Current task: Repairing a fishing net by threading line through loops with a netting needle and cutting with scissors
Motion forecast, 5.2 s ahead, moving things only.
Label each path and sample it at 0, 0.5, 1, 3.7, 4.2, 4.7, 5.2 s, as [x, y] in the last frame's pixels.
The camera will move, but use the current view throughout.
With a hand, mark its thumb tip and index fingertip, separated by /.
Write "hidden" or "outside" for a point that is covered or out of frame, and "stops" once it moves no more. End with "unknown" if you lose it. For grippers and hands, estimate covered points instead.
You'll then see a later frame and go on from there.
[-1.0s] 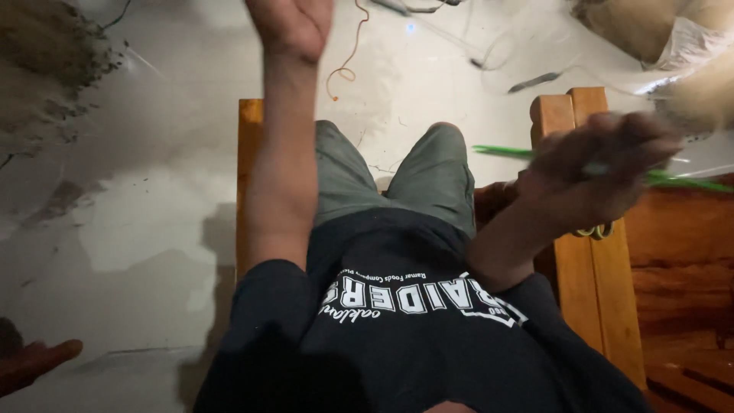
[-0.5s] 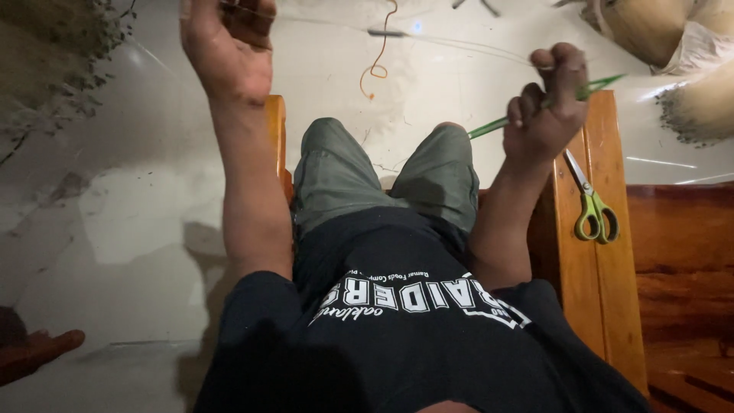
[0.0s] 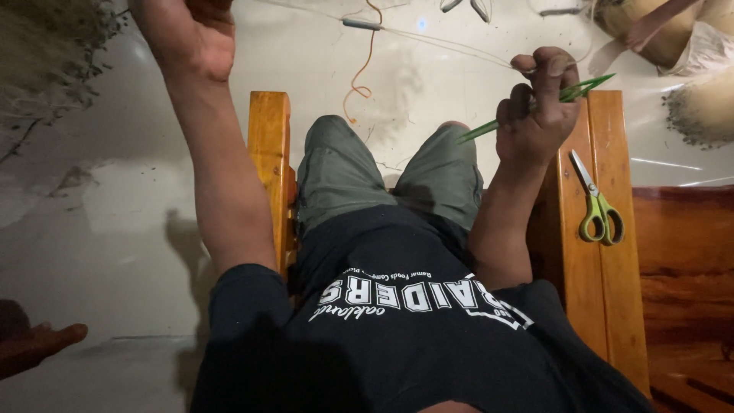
green-handled scissors: [594, 197] [594, 197] [594, 197] [598, 200] [603, 193] [451, 133] [387, 124]
green netting needle: [537, 108] [538, 108] [548, 107] hidden hidden [494, 158] [447, 147]
fishing net line with gray sinkers: [362, 24] [369, 30] [391, 28] [327, 18] [337, 38] [307, 36] [265, 34]
left hand: outside outside/[155, 9] [160, 2]/[171, 2] [313, 7]/outside [319, 10]/outside [317, 23]/[287, 41] [322, 30]/[306, 48]
right hand: [557, 58]/[537, 61] [562, 61]/[540, 61] [546, 89]/[552, 46] [599, 230]/[611, 206] [595, 220]/[615, 200] [450, 176]/[443, 128] [397, 176]/[379, 128]

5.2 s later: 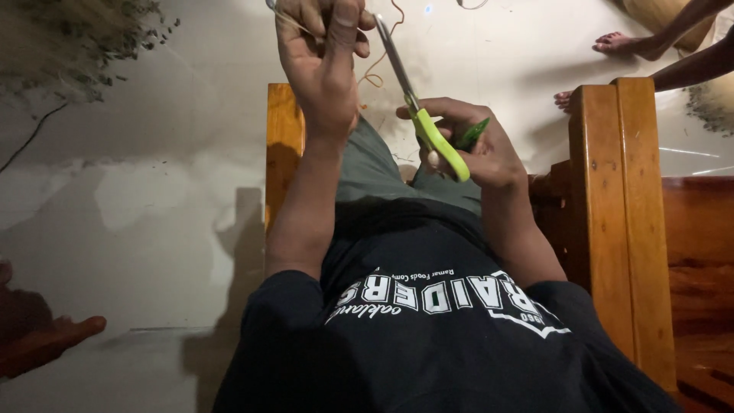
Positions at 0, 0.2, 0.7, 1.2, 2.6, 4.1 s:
green-handled scissors: [417, 111] [413, 111] [412, 105] [410, 103] [450, 57] [620, 168]
green netting needle: [473, 134] [468, 132] [471, 125] [473, 122] [480, 96] hidden
fishing net line with gray sinkers: [287, 18] [282, 25] [277, 38] [272, 40] [325, 31] [272, 26]
left hand: [347, 13]/[329, 32] [347, 19]/[329, 39] [342, 27]/[328, 47] [337, 30]/[322, 50] [377, 39]/[372, 32] [224, 8]/outside
right hand: [420, 165]/[400, 116] [418, 161]/[396, 114] [419, 156]/[398, 107] [421, 153]/[398, 101] [458, 85]/[470, 34] [626, 184]/[633, 169]

